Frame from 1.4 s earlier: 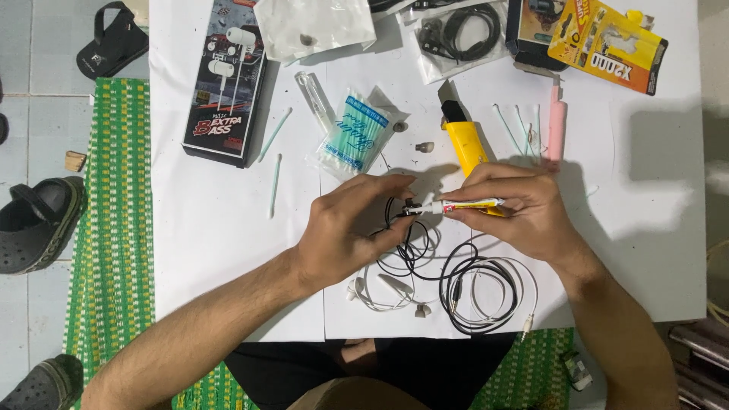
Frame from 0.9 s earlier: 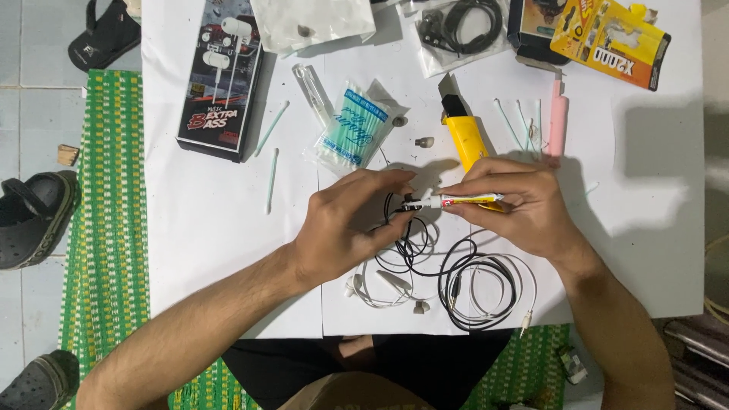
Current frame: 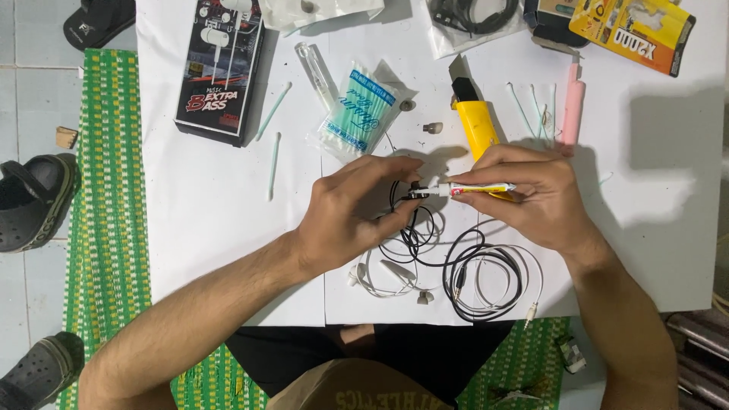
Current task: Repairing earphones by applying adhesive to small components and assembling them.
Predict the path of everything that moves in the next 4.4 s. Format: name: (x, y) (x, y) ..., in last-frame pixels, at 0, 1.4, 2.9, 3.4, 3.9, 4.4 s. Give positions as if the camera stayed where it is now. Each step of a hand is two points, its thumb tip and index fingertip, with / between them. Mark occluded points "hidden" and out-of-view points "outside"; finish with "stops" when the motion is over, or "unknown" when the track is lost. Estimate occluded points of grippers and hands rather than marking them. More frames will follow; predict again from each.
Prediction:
small super glue tube: (467, 189) (473, 187) (478, 185) (481, 183) (572, 137) (686, 172)
right hand: (461, 198)/(458, 181) (469, 195)/(464, 178) (473, 195)/(470, 178) (476, 192)/(471, 175) (539, 142)/(540, 122) (645, 169)/(662, 153)

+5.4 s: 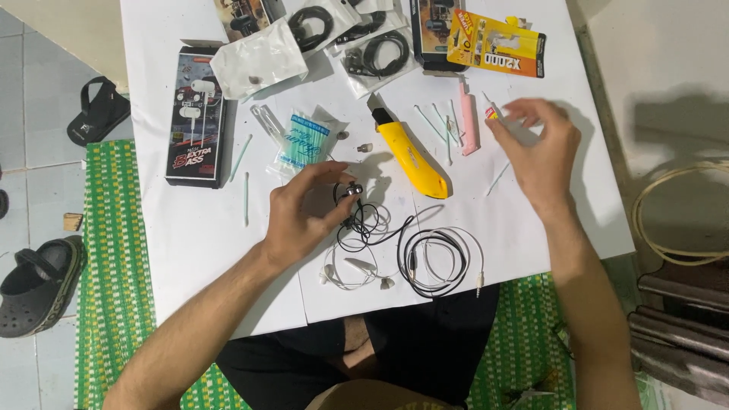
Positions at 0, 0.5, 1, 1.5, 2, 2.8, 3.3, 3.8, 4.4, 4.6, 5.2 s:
mint green cotton swab: (429, 123) (429, 123) (429, 123) (429, 123) (429, 123) (405, 170) (388, 200) (372, 196) (367, 185) stops
mint green cotton swab: (448, 139) (438, 140) (439, 153) (441, 173) (452, 153) stops
left hand: (352, 199)/(347, 166) (349, 200)/(342, 167) (348, 198)/(339, 166) (348, 198)/(338, 165) (346, 198)/(337, 166) (343, 203)/(333, 167) (341, 201)/(325, 162) (346, 193)/(335, 159) stops
right hand: (490, 123)/(507, 108) (448, 156)/(452, 154) (441, 166)/(443, 160) (447, 157)/(442, 166) (440, 134)/(424, 133) (424, 138)/(413, 134) (388, 181)/(385, 173) (383, 211)/(376, 200) (380, 186)/(376, 185) (380, 184)/(379, 183) (382, 186)/(382, 185)

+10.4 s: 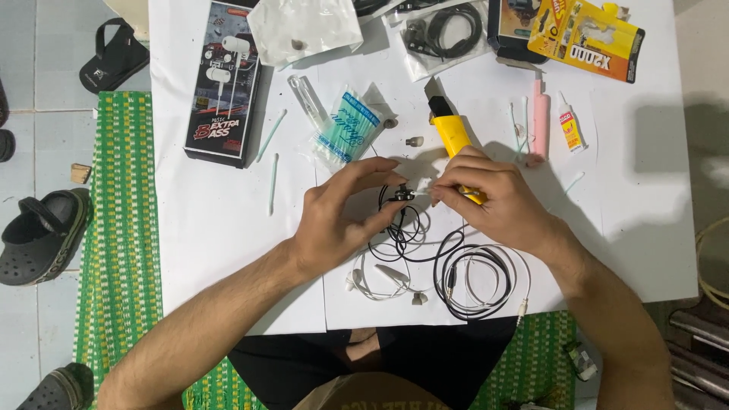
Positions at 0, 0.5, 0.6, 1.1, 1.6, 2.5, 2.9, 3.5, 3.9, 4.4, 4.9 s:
right hand: (434, 188)/(440, 197) (437, 188)/(442, 199) (435, 187)/(440, 198) (434, 186)/(441, 195) (429, 189)/(436, 190) (422, 194)/(430, 196) (423, 193)/(430, 195) (423, 193)/(431, 191) (423, 192)/(428, 194) (427, 192)/(423, 192) (429, 193)/(428, 197)

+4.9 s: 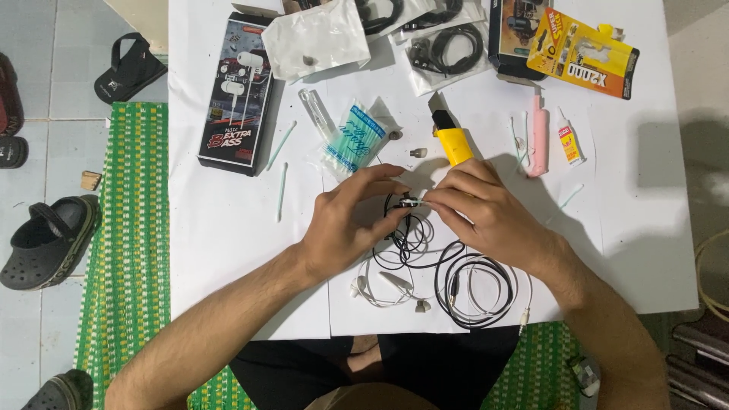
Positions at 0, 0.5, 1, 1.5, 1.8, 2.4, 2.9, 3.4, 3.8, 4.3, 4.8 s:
left hand: (404, 210)/(400, 168) (403, 209)/(399, 168) (403, 207)/(399, 168) (401, 209)/(395, 167) (402, 211)/(398, 169) (403, 213)/(400, 171) (405, 210)/(400, 172) (401, 206)/(407, 181) (400, 200)/(410, 182) (405, 208)/(405, 181) (403, 210)/(401, 183)
right hand: (432, 201)/(432, 205) (435, 201)/(434, 206) (439, 201)/(439, 206) (443, 199)/(442, 205) (441, 199)/(441, 205) (435, 202)/(435, 208) (434, 200)/(433, 207) (429, 200)/(429, 207) (427, 199)/(429, 208) (434, 198)/(436, 207) (438, 201)/(443, 214)

